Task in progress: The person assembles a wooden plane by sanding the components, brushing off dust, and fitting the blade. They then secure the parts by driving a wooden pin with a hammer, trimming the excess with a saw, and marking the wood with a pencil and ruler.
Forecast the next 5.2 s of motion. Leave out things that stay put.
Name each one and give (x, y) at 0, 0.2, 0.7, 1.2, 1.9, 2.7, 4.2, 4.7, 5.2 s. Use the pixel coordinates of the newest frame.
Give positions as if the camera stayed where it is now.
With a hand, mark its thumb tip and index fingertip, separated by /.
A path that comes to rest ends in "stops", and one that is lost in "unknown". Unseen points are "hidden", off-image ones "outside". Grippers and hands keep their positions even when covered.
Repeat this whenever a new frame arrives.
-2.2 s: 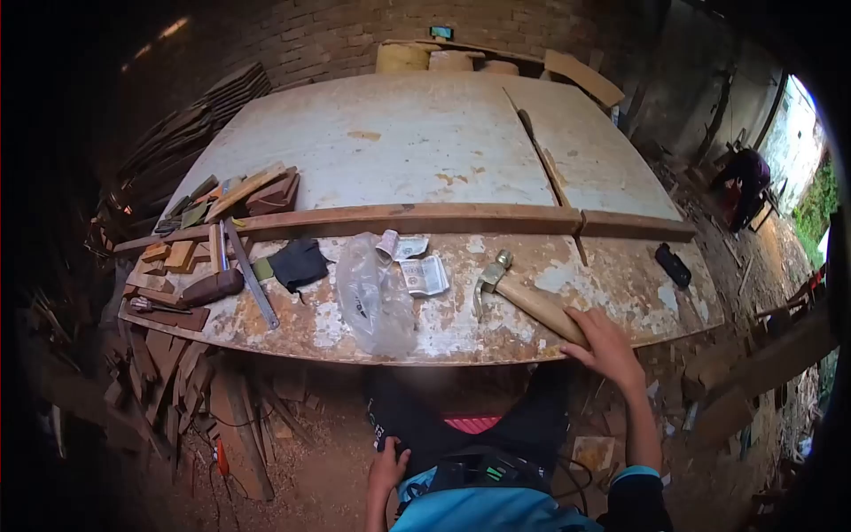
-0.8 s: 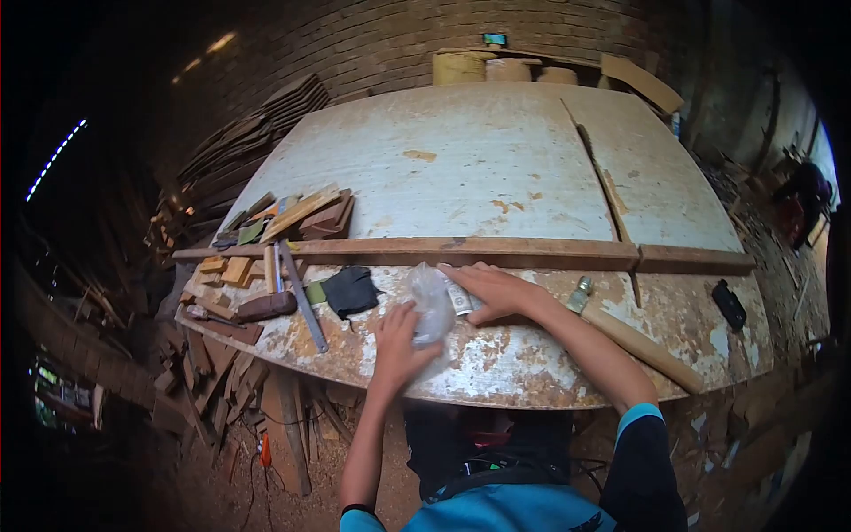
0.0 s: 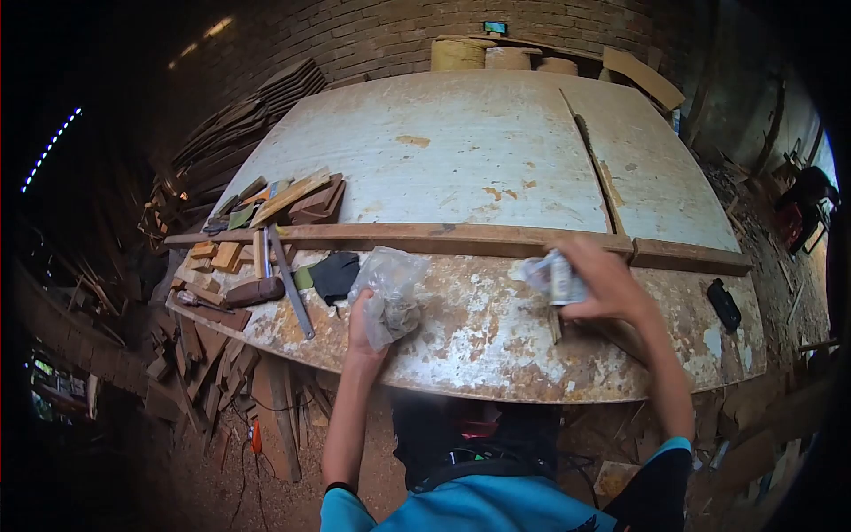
clear plastic bag of small parts: (388, 298) (386, 236) (388, 173) (402, 181) stops
small printed paper packets: (555, 278) (670, 214) (712, 226) stops
wooden assembly with curved head: hidden hidden hidden (204, 294) (204, 294) (194, 288) (161, 248) (164, 257) (307, 299)
left hand: (372, 289)/(390, 276) (371, 224)/(386, 220) (389, 165)/(388, 160) (436, 242)/(419, 208) (264, 331)/(255, 319) (194, 285)/(190, 295) (191, 295)/(184, 285) (230, 368)/(226, 351) (302, 444)/(301, 416)
right hand: (564, 309)/(554, 244) (668, 237)/(677, 189) (706, 233)/(720, 216) (712, 213)/(727, 201) (617, 264)/(614, 235) (618, 254)/(622, 232) (614, 255)/(619, 235) (598, 217)/(614, 187) (351, 333)/(333, 275)

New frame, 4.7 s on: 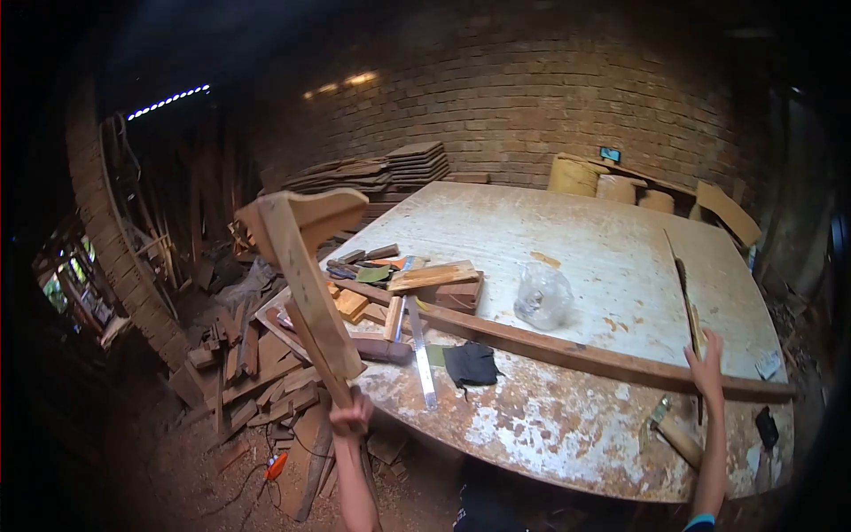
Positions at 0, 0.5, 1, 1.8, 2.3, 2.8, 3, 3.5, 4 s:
wooden assembly with curved head: (308, 279) (467, 376) (585, 400) (598, 396) (656, 408) (661, 434) (671, 416) (755, 435) (702, 427)
left hand: (354, 410)/(353, 394) (397, 499)/(405, 474) (461, 501)/(481, 481) (523, 494)/(514, 485) (573, 511)/(580, 501) (544, 527)/outside (573, 513)/outside (658, 515)/(688, 505) (594, 481)/(582, 465)
right hand: (691, 353)/(706, 330) (584, 406)/(555, 365) (668, 440)/(663, 411) (714, 422)/(700, 403) (710, 424)/(723, 395) (706, 432)/(730, 379) (649, 501)/(632, 451) (698, 518)/(705, 467) (678, 464)/(683, 416)

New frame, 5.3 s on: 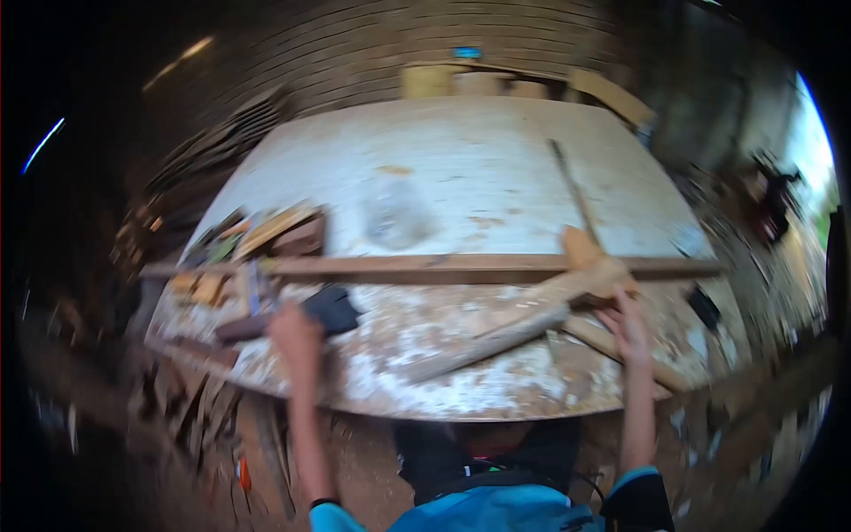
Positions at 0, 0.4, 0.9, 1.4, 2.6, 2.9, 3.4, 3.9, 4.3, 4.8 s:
wooden assembly with curved head: (552, 306) (591, 256) (604, 191) (556, 188) (537, 174) (552, 179) (553, 182) (547, 181) (486, 206) (471, 208)
green-backed sandpaper piece: hidden (289, 312) (303, 310) (300, 296) (474, 230) (565, 198) (589, 191) (525, 254) (485, 256) (487, 264)
left hand: (306, 320)/(301, 306) (286, 313)/(282, 309) (309, 317)/(299, 313) (319, 316)/(304, 303) (551, 195)/(521, 158) (562, 210)/(543, 168) (567, 220)/(539, 163) (481, 111)/(456, 52) (363, 165)/(351, 93) (323, 218)/(315, 122)
right hand: (617, 290)/(612, 287) (662, 237)/(668, 225) (633, 204)/(645, 153) (558, 292)/(530, 232) (551, 288)/(561, 251) (588, 190)/(555, 186) (610, 177)/(591, 166) (573, 208)/(491, 202) (529, 283)/(464, 214) (483, 322)/(455, 239)

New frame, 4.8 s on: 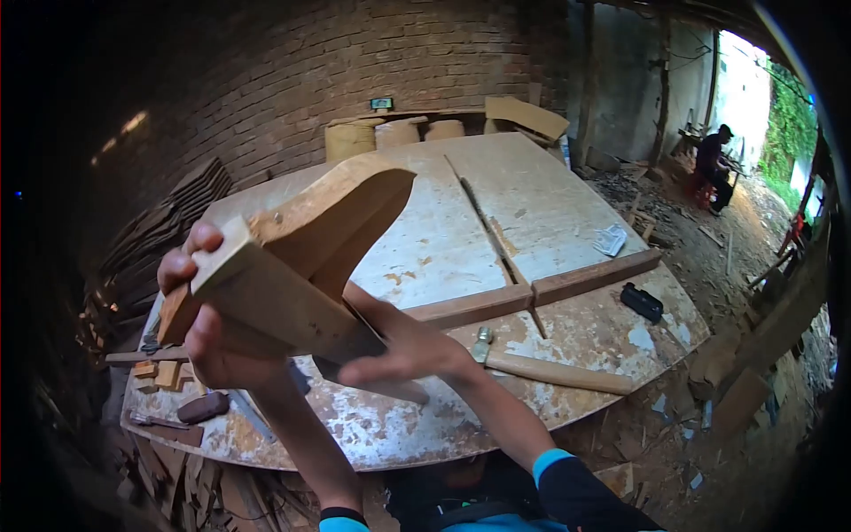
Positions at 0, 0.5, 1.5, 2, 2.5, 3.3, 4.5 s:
claw hammer with wooden handle: (545, 371) (561, 375) (605, 296) (612, 299) stops
wooden assembly with curved head: (295, 303) (254, 383) (393, 399) (449, 393) (468, 385) (474, 384) (435, 398)
green-backed sandpaper piece: (366, 330) (490, 376) (610, 298) (580, 351) (567, 344) (525, 365) (484, 381)
left hand: (192, 333)/(175, 268) (154, 430)/(140, 389) (318, 443)/(291, 418) (385, 441)/(376, 406) (443, 408)/(430, 377) (495, 405)/(481, 362) (483, 404)/(480, 383)
right hand: (343, 387)/(326, 316) (477, 393)/(487, 359) (600, 298)/(620, 288) (558, 352)/(575, 334) (542, 355)/(557, 321) (533, 372)/(534, 346) (494, 374)/(485, 351)

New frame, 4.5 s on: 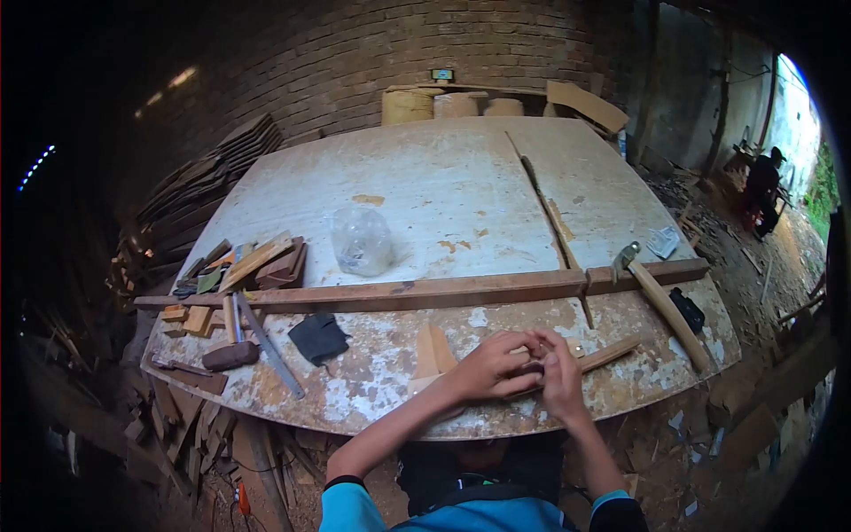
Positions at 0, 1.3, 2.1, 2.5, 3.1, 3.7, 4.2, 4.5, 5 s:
wooden assembly with curved head: (481, 372) (492, 384) (503, 363) (506, 360) (482, 369) (498, 354) (498, 354) (505, 353) (509, 350)
green-backed sandpaper piece: (535, 362) (412, 370) (462, 361) (512, 385) (583, 342) (582, 323) (492, 351) (504, 345) (469, 348)
left hand: (529, 385)/(530, 363) (475, 402)/(481, 358) (464, 363)/(474, 355) (483, 384)/(488, 360) (435, 356)/(420, 352) (452, 354)/(432, 324) (466, 354)/(451, 329) (463, 355)/(447, 328) (447, 351)/(434, 321)
right hand: (547, 355)/(539, 331) (551, 362)/(550, 339) (548, 359)/(554, 336) (502, 403)/(509, 370) (591, 353)/(582, 329) (583, 340)/(583, 310) (495, 390)/(512, 340) (472, 395)/(494, 340) (478, 372)/(472, 337)

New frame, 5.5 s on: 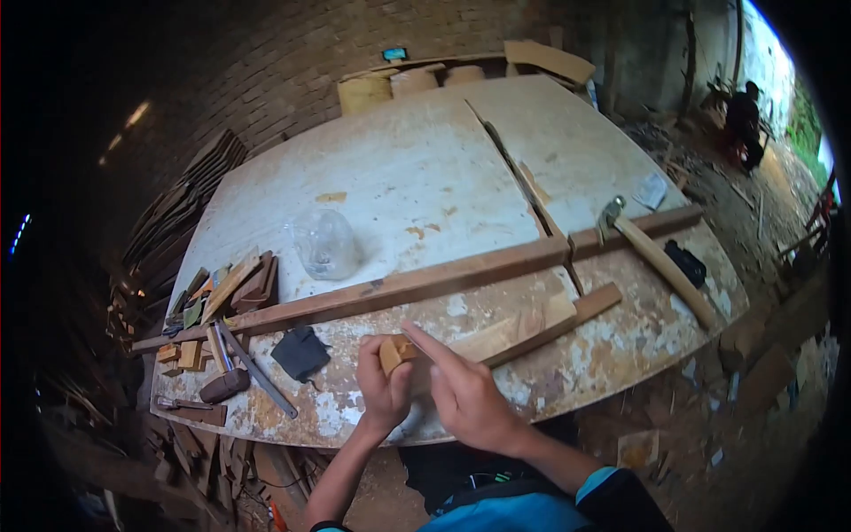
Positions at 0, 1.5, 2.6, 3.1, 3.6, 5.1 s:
wooden assembly with curved head: (479, 346) (520, 334) (501, 337) (496, 334) (497, 337) (459, 354)
left hand: (413, 366)/(391, 339) (404, 366)/(384, 330) (401, 356)/(376, 323) (396, 352)/(369, 318) (396, 352)/(373, 319) (422, 366)/(396, 343)
right hand: (438, 374)/(422, 325) (454, 363)/(436, 336) (438, 372)/(419, 337) (438, 376)/(423, 332) (458, 381)/(431, 344) (442, 364)/(419, 331)

